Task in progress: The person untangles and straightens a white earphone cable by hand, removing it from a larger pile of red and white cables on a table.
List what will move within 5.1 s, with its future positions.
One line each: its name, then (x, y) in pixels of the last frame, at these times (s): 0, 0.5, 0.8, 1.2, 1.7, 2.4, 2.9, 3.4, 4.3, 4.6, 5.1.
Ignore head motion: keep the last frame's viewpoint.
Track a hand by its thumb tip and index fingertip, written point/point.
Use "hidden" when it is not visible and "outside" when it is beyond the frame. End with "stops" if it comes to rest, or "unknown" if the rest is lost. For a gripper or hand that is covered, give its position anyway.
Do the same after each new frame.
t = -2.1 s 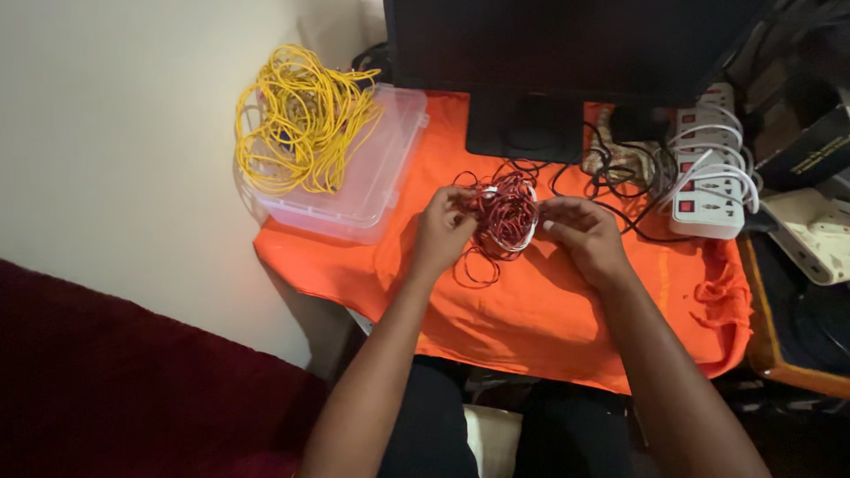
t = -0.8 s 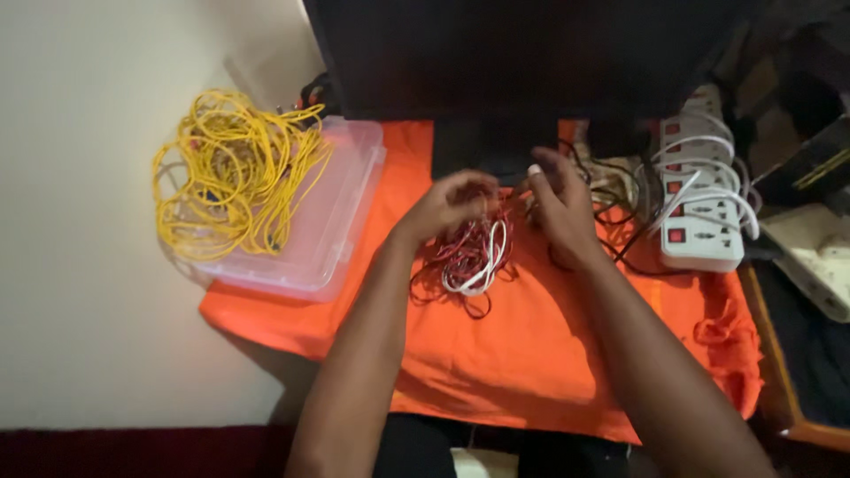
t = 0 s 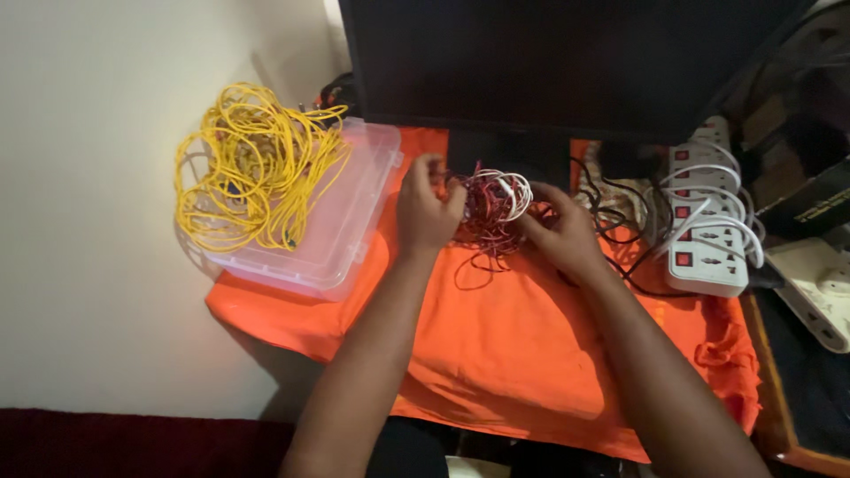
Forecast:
white earphone cable: (502, 194) (492, 191) (486, 201) (477, 199) (472, 203) (485, 193) (494, 202) (503, 200) (502, 190) (501, 193) (504, 196)
tangled red cable bundle: (487, 219) (489, 230) (489, 240) (491, 235) (480, 231) (486, 230) (493, 230) (496, 234) (501, 222) (501, 219) (501, 230)
left hand: (454, 179)/(438, 159) (484, 186)/(476, 173) (466, 179)/(467, 172) (464, 174)/(457, 164) (454, 174)/(450, 158) (500, 208)/(480, 172) (505, 229)/(494, 180) (493, 204)/(479, 167) (478, 200)/(471, 178) (468, 191)/(471, 176) (472, 198)/(470, 191)
right hand: (518, 215)/(526, 186) (528, 200)/(534, 188) (540, 195)/(545, 182) (532, 202)/(543, 181) (503, 217)/(515, 216) (506, 213)/(513, 205) (513, 213)/(506, 196) (525, 206)/(525, 189) (516, 208)/(522, 199) (516, 211)/(516, 198) (512, 203)/(511, 194)

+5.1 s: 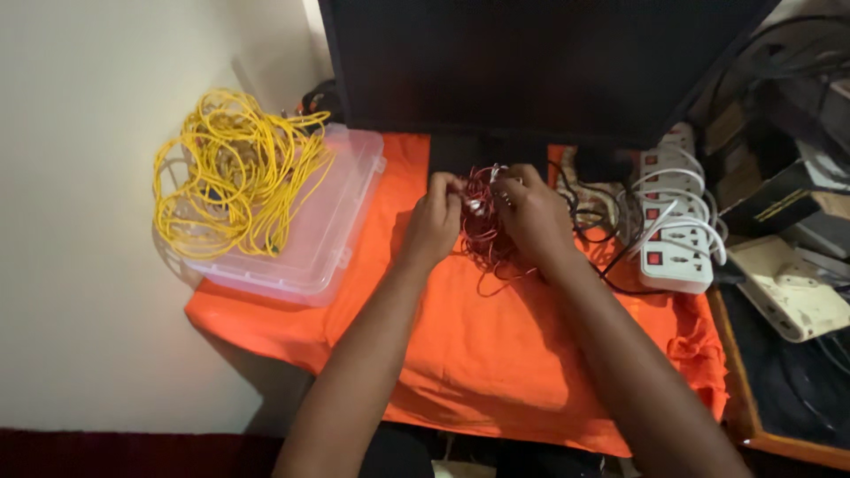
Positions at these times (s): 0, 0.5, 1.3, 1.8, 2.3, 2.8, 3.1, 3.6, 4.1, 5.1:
white earphone cable: (489, 190) (501, 198) (509, 202) (531, 189) (525, 169) (495, 194) (493, 194) (499, 203) stops
left hand: (456, 192)/(455, 185) (482, 212)/(476, 192) (502, 228)/(498, 186) (506, 226)/(486, 194) (477, 203)/(488, 188) (466, 205)/(483, 189) (480, 208)/(480, 193) (488, 214)/(486, 203) (482, 183)/(477, 178) (489, 188)/(485, 186)
right hand: (496, 197)/(495, 187) (524, 187)/(525, 169) (527, 191)/(522, 178) (558, 158)/(558, 156) (503, 193)/(503, 181) (504, 207)/(494, 188) (504, 206)/(498, 190) (508, 199)/(503, 189) (514, 185)/(511, 174) (516, 186)/(513, 170)

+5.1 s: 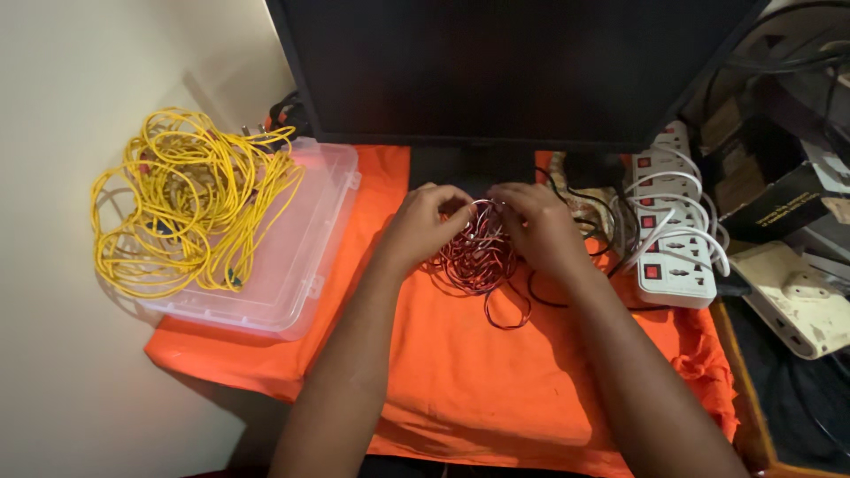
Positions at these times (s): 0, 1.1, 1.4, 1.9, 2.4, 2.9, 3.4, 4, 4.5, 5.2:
white earphone cable: (482, 226) (510, 215) (506, 209) (492, 208) (490, 203) (465, 191) (452, 197) (486, 195) (488, 203) (475, 199)
tangled red cable bundle: (477, 255) (480, 261) (477, 263) (472, 257) (472, 257) (461, 256) (460, 251) (475, 253) (471, 257) (467, 252)
left hand: (473, 211)/(469, 208) (479, 254)/(476, 251) (498, 221)/(475, 214) (481, 199)/(479, 193) (401, 154)/(406, 151) (458, 181)/(467, 180) (425, 175)/(449, 164) (491, 213)/(490, 192) (476, 191)/(475, 183) (451, 174)/(451, 170)
right hand: (502, 207)/(497, 190) (536, 184)/(535, 177) (537, 177)/(537, 159) (528, 187)/(526, 168) (562, 171)/(562, 153) (476, 227)/(484, 214) (482, 218)/(482, 204) (516, 186)/(514, 184) (528, 179)/(531, 188) (525, 183)/(529, 181)

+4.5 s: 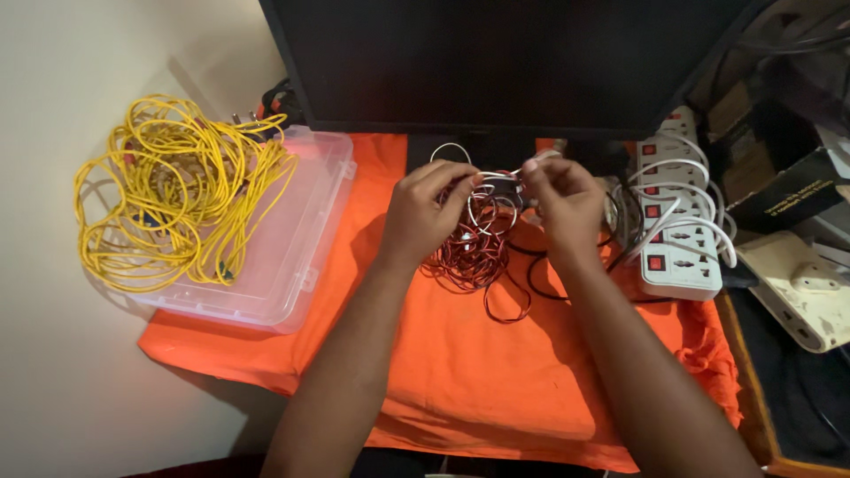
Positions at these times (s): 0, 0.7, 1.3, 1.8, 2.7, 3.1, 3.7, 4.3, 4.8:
white earphone cable: (487, 191) (474, 187) (482, 192) (465, 182) (471, 203) (475, 199) (495, 182) (477, 172) (472, 170)
left hand: (475, 178)/(474, 171) (449, 161)/(449, 157) (489, 192)/(491, 170) (391, 148)/(390, 134) (458, 172)/(462, 166) (470, 183)/(472, 177) stops
right hand: (529, 166)/(532, 175) (526, 170)/(530, 168) (509, 180)/(512, 172) (520, 189)/(513, 169) (503, 200)/(490, 183) (478, 204)/(484, 188) (544, 163)/(546, 160) (514, 176)/(530, 171) (482, 205)/(487, 194)

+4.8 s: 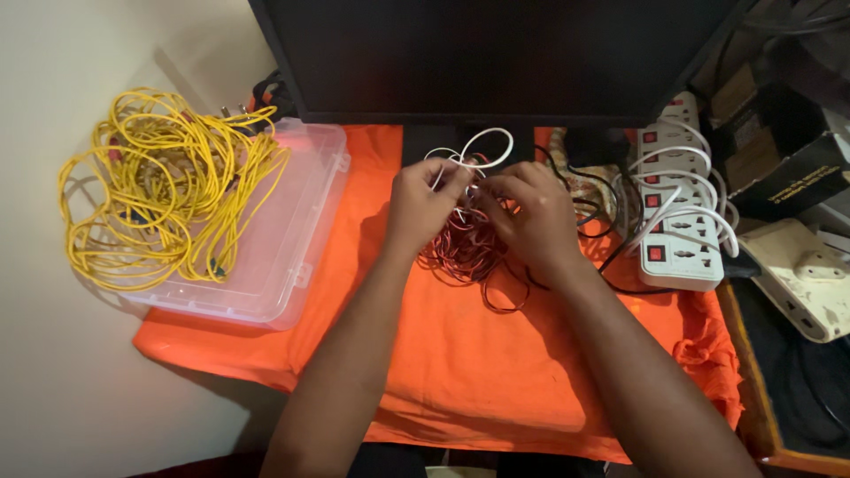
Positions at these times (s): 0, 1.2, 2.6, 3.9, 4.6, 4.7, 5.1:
white earphone cable: (473, 162) (463, 168) (470, 152) (437, 162) (393, 179) (397, 173) (445, 168)
left hand: (475, 173)/(473, 171) (457, 168)/(470, 164) (483, 189)/(490, 180) (454, 152)/(455, 151) (419, 155)/(415, 145) (428, 154)/(425, 138) (489, 190)/(483, 172)
right hand: (483, 198)/(487, 186) (476, 194)/(478, 170) (514, 163)/(513, 146) (476, 200)/(480, 189) (466, 214)/(469, 202) (464, 215)/(467, 200) (505, 171)/(503, 167)

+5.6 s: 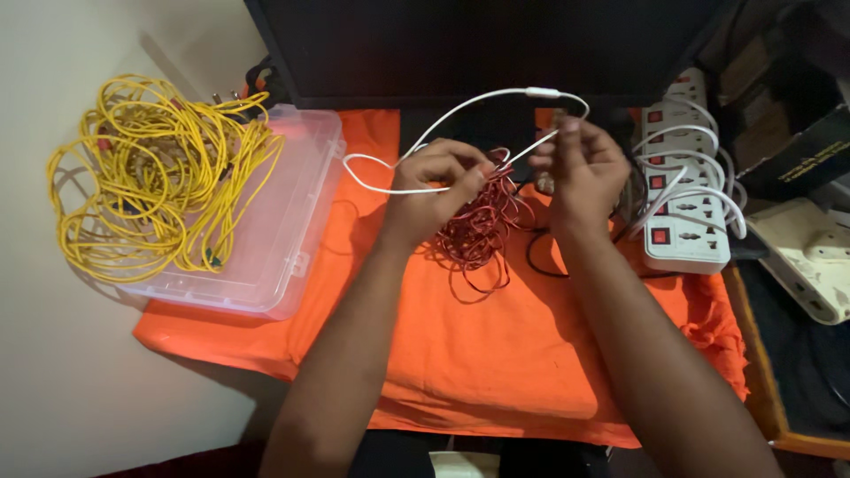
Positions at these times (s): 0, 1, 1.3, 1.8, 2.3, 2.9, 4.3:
white earphone cable: (471, 146) (485, 202) (486, 208) (511, 205) (515, 201) (453, 202) (456, 195)
tangled red cable bundle: (477, 222) (480, 226) (474, 216) (484, 212) (485, 210) (470, 215) (477, 203)
left hand: (485, 172)/(468, 194) (480, 172)/(477, 168) (446, 141)/(450, 140) (502, 192)/(481, 151) (483, 198)/(470, 184) (391, 124)/(388, 120) (378, 136)/(384, 137)
right hand: (569, 119)/(558, 125) (495, 171)/(499, 148) (507, 163)/(510, 161) (522, 143)/(520, 142) (537, 150)/(536, 126) (484, 169)/(487, 162) (527, 145)/(527, 138)

